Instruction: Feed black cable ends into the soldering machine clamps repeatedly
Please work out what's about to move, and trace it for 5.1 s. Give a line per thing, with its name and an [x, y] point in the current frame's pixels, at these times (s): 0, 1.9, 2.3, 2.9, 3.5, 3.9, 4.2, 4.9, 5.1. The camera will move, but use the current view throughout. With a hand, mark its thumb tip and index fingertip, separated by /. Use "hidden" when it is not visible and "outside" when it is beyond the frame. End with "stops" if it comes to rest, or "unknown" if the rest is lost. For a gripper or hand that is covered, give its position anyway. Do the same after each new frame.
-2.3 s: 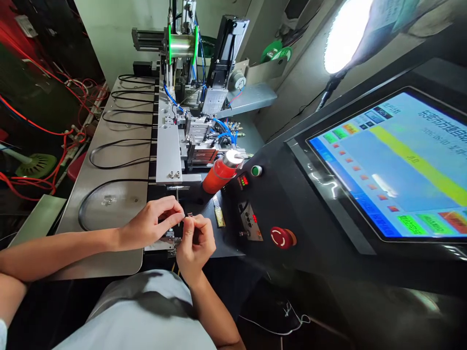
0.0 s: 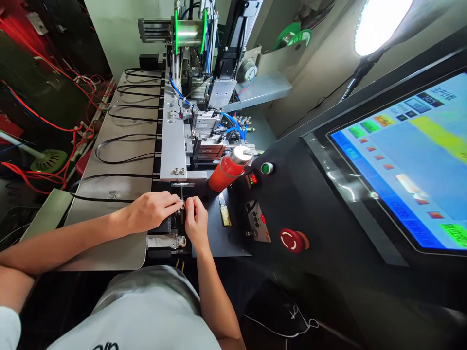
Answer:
black cable: [71, 189] [85, 166] stops
black cable: hidden hidden hidden [71, 202] [60, 212] [56, 213] [64, 217] stops
left hand: [172, 206]/[181, 206] [85, 187]/[80, 185] [49, 153]/[55, 158] [187, 214]/[186, 219] [187, 215]/[182, 223] [181, 206]/[176, 214] [178, 202]/[171, 210] stops

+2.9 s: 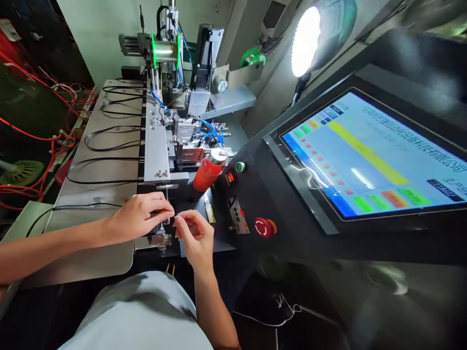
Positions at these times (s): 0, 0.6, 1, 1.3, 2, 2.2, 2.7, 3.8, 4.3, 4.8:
black cable: [55, 208] [43, 218] [38, 221] [45, 226] [45, 226] [46, 227] [51, 226] [48, 218] [49, 212] [51, 212]
left hand: [172, 213]/[172, 218] [172, 214]/[168, 222] [167, 206]/[162, 215] [164, 203]/[158, 212] [163, 204]/[157, 213] [165, 204]/[160, 212] [163, 204]/[162, 203] [158, 206]/[164, 208] [152, 205]/[150, 207] [154, 206]/[150, 208]
right hand: [178, 217]/[176, 222] [176, 218]/[173, 224] [181, 212]/[178, 215] [192, 209]/[189, 215] [191, 209]/[188, 214] [182, 206]/[179, 213] [173, 199]/[173, 210] [172, 198]/[175, 211] [180, 210]/[171, 205] [204, 209]/[198, 204]

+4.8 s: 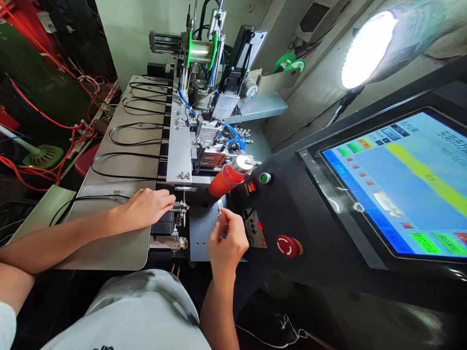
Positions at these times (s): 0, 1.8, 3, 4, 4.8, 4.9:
black cable: [75, 198] hidden [100, 198] [92, 192] [84, 185] [86, 184]
left hand: [170, 206]/[166, 207] [164, 179]/[173, 182] [188, 211]/[185, 220] [180, 203]/[175, 211] [177, 204]/[183, 206] [178, 206]/[183, 207]
right hand: [224, 217]/[217, 210] [224, 225]/[217, 220] [197, 216]/[191, 223] [202, 211]/[199, 219] [191, 201]/[190, 212] [191, 200]/[189, 212]

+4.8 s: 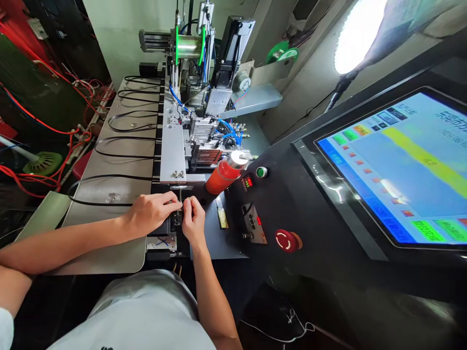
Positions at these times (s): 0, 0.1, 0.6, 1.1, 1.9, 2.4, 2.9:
black cable: [70, 191] [71, 190] [70, 192] [72, 195] [83, 172] stops
left hand: [173, 204]/[179, 206] [173, 206]/[179, 207] [165, 206]/[166, 204] [163, 205]/[160, 208] [129, 184]/[134, 180] [82, 191]/[79, 190] [24, 151]/[38, 162]
right hand: [187, 200]/[186, 212] [186, 200]/[186, 211] [195, 210]/[185, 204] [221, 215]/[213, 207] [235, 234]/[236, 220] unknown

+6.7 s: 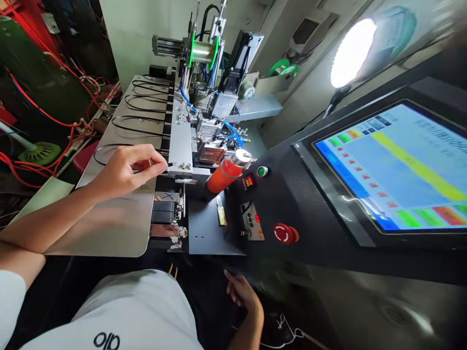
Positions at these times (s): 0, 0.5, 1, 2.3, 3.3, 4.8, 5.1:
left hand: [166, 167]/[162, 173] [181, 197]/[176, 203] [182, 195]/[173, 203] [177, 197]/[183, 200] [174, 196]/[168, 198] unknown
right hand: [223, 266]/[229, 291] [224, 291]/[220, 302] [206, 274]/[202, 277] [191, 192]/[190, 205] [211, 229]/[203, 231] unknown

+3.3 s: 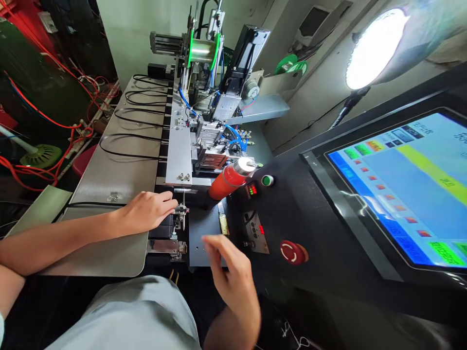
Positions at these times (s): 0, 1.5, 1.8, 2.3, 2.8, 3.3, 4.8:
black cable: [71, 204] hidden hidden hidden [67, 192] [68, 200] [75, 200]

